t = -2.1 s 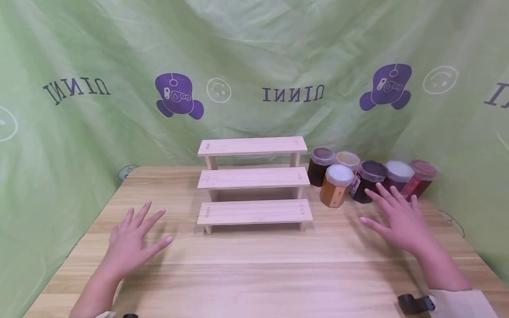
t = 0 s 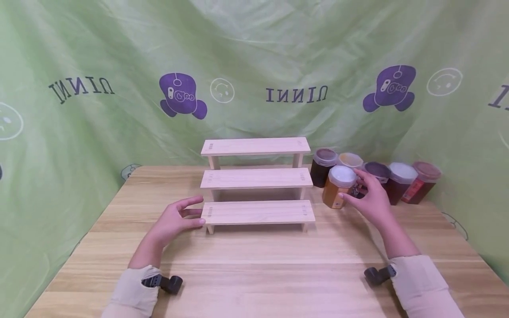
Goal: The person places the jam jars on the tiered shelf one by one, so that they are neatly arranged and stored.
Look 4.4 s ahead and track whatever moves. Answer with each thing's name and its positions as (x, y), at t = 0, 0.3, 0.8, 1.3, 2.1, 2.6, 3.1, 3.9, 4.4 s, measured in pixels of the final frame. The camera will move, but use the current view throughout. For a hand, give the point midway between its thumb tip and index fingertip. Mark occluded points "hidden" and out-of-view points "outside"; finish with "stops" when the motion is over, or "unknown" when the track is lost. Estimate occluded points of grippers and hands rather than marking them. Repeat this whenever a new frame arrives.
right hand: (350, 183) (349, 183) (347, 183) (347, 181) (344, 182) (341, 184) (340, 181) (337, 179) (338, 177)

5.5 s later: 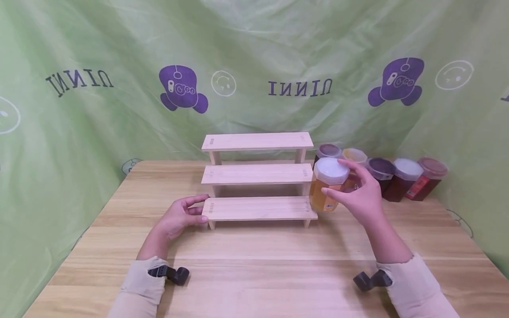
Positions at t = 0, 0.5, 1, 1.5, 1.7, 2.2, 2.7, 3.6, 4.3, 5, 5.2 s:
amber jam jar with white lid: (328, 185) (325, 181) (320, 173) (305, 165) (299, 163) (282, 156) (265, 150) (244, 139) (237, 129) (228, 123) (228, 123)
right hand: (334, 174) (331, 171) (325, 163) (309, 153) (301, 151) (283, 145) (266, 138) (244, 124) (235, 115) (225, 109) (224, 108)

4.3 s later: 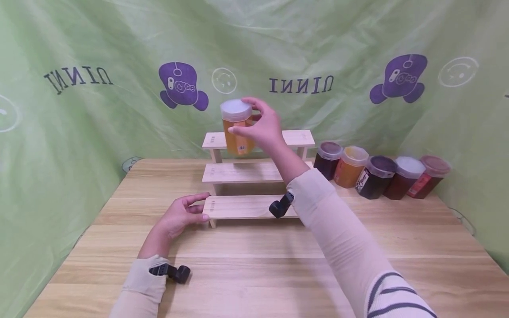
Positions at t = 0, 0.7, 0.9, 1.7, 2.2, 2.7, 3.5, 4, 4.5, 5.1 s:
amber jam jar with white lid: (238, 127) (229, 121) stops
right hand: (235, 113) (225, 107) (225, 105) (230, 106) (238, 115) (244, 124) (265, 135) (277, 144) (292, 153) (313, 159)

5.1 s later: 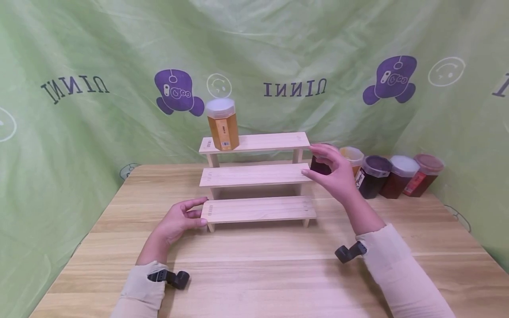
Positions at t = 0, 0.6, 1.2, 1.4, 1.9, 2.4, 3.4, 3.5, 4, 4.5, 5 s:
dark purple jam jar with white label: (372, 177) (372, 177) (372, 177) (372, 177) (372, 177) (372, 177) (371, 177) (371, 178) (369, 180) (367, 182) (366, 185)
right hand: (308, 161) (326, 170) (344, 175) (354, 175) (371, 174) (379, 175) (380, 172) (379, 172) (380, 172) (378, 174) (376, 176)

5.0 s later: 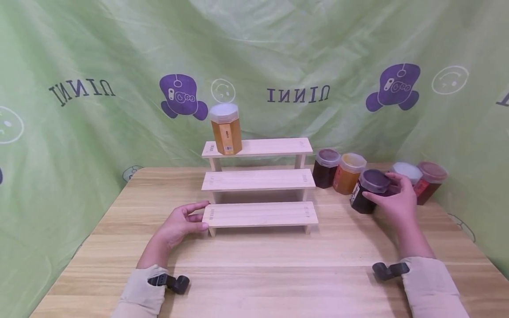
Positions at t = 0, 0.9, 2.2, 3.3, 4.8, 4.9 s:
dark purple jam jar with white label: (369, 192) (363, 189) (347, 183) (340, 168) (321, 153) (320, 151)
right hand: (379, 182) (372, 179) (355, 173) (348, 155) (327, 138) (325, 137)

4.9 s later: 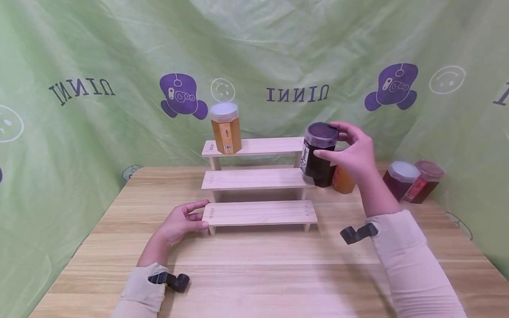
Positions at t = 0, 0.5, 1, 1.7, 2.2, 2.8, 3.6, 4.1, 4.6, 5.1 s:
dark purple jam jar with white label: (319, 150) (311, 144) (308, 140) (302, 133) (296, 128) stops
right hand: (324, 136) (317, 129) (313, 124) (306, 118) (301, 113) (298, 110) (306, 113) (309, 124) (316, 137) (320, 148)

